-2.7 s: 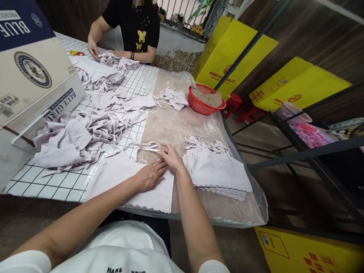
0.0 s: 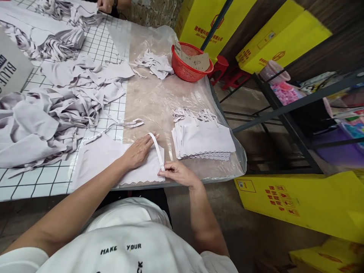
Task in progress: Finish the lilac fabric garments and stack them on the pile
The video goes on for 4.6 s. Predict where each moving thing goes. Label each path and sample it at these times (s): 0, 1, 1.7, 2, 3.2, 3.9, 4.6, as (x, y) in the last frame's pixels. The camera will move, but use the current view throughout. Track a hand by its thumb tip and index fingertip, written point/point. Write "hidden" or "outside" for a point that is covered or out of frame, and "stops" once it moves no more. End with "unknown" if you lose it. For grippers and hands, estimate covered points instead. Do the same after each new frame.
lilac scalloped camisole: (118, 162) (122, 165) (124, 169) (124, 168) (123, 170) (123, 170) (115, 163)
left hand: (148, 148)/(160, 136) (150, 145)/(158, 143) (143, 151)/(143, 152) (143, 151)/(142, 153) (144, 152)/(143, 153) (145, 151)/(139, 154) (145, 156)/(147, 153)
right hand: (158, 173)/(161, 179) (164, 150)/(165, 152) (146, 148)/(149, 150) (147, 148)/(149, 151) (146, 150)/(148, 153) (143, 150)/(144, 153) (145, 147)/(149, 143)

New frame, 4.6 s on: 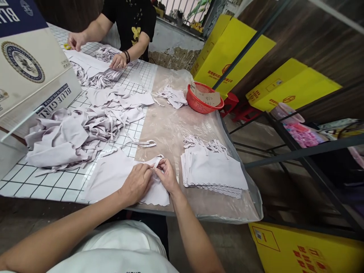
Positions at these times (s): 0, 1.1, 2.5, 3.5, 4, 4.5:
lilac scalloped camisole: (124, 179) (131, 177) (138, 185) stops
left hand: (152, 178)/(155, 175) (110, 187)/(115, 170) (108, 166)/(107, 167) (137, 177)/(140, 165) stops
right hand: (154, 168)/(158, 165) (152, 180)/(154, 163) (155, 200)/(159, 180) (132, 143)/(129, 144) (136, 154)/(135, 154) (132, 145)/(130, 147)

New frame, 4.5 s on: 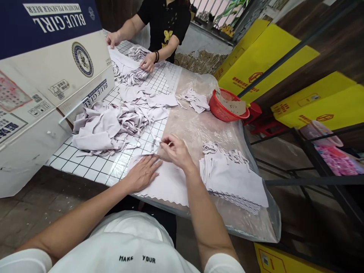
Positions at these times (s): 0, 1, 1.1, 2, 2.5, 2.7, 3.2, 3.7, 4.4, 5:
lilac scalloped camisole: (163, 182) (164, 180) (164, 179) (162, 182) (161, 181) (161, 181) (161, 181) (160, 182) (161, 179) (162, 212)
left hand: (159, 172)/(162, 162) (157, 172)/(162, 160) (157, 172)/(162, 160) (157, 172)/(162, 162) (150, 167)/(149, 165) (150, 167)/(148, 167) (152, 166)/(152, 168) (152, 166)/(151, 168) (129, 179)/(121, 176) unknown
right hand: (162, 143)/(159, 144) (143, 202)/(147, 204) (143, 197)/(147, 198) (160, 154)/(158, 155) (154, 159)/(155, 159) (155, 162)/(157, 163) (156, 165)/(158, 166) (155, 165)/(157, 167) (195, 194)/(197, 198) (210, 206)/(212, 210)

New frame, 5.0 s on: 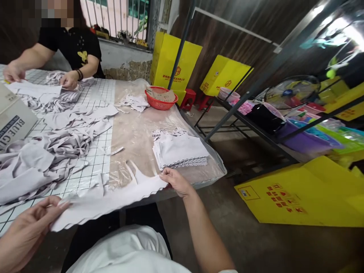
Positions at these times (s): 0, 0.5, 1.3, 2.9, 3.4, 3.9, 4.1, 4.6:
lilac scalloped camisole: (111, 200) (153, 97) (192, 134) (174, 145) stops
lilac scalloped camisole: hidden hidden hidden hidden hidden (86, 141) (105, 140) (117, 162)
right hand: (158, 174)/(164, 177) (185, 96)/(186, 98) (208, 129)/(211, 132) (190, 144)/(191, 137) (114, 149)/(113, 151) (96, 143)/(98, 143) (112, 136)/(116, 140) (121, 177)/(121, 178)

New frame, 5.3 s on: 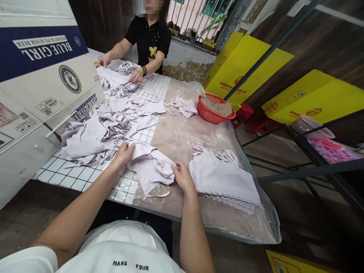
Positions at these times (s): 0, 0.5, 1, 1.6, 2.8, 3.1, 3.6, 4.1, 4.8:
lilac scalloped camisole: (151, 167) (152, 168) (153, 162) (150, 176) (153, 169) (150, 173) (146, 172) (151, 172) (156, 165)
left hand: (135, 142)/(133, 146) (142, 151)/(142, 153) (146, 138)/(143, 142) (152, 169)/(149, 165) (138, 168)/(135, 169) (127, 165)/(124, 166) (145, 163)/(141, 162) (150, 160)/(154, 157) (156, 155)/(148, 157)
right hand: (172, 163)/(173, 166) (166, 162)/(171, 158) (179, 152)/(177, 151) (152, 170)/(147, 156) (172, 151)/(173, 157) (185, 164)/(186, 164) (145, 173)/(150, 172) (162, 163)/(163, 161) (177, 163)/(171, 152)

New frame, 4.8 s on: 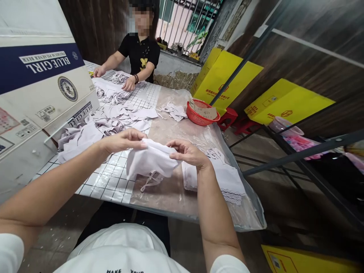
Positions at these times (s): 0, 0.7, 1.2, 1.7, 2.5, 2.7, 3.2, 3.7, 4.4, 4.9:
lilac scalloped camisole: (151, 159) (152, 148) (159, 121) (143, 176) (143, 177) (142, 177) (141, 175) (142, 175) stops
left hand: (150, 149)/(144, 153) (121, 129)/(113, 128) (124, 113)/(119, 112) (105, 184)/(109, 178) (165, 176)/(170, 168) (172, 173)/(175, 166) (169, 175)/(173, 166) (168, 171)/(176, 164) (168, 171)/(176, 162) (165, 169)/(167, 168)
right hand: (168, 156)/(164, 149) (186, 145)/(190, 147) (195, 137)/(196, 136) (172, 205)/(170, 194) (169, 153)/(171, 148) (165, 148)/(164, 147) (167, 197)/(162, 188) (167, 163)/(169, 171) (175, 183)/(170, 185) (175, 158)/(171, 158)

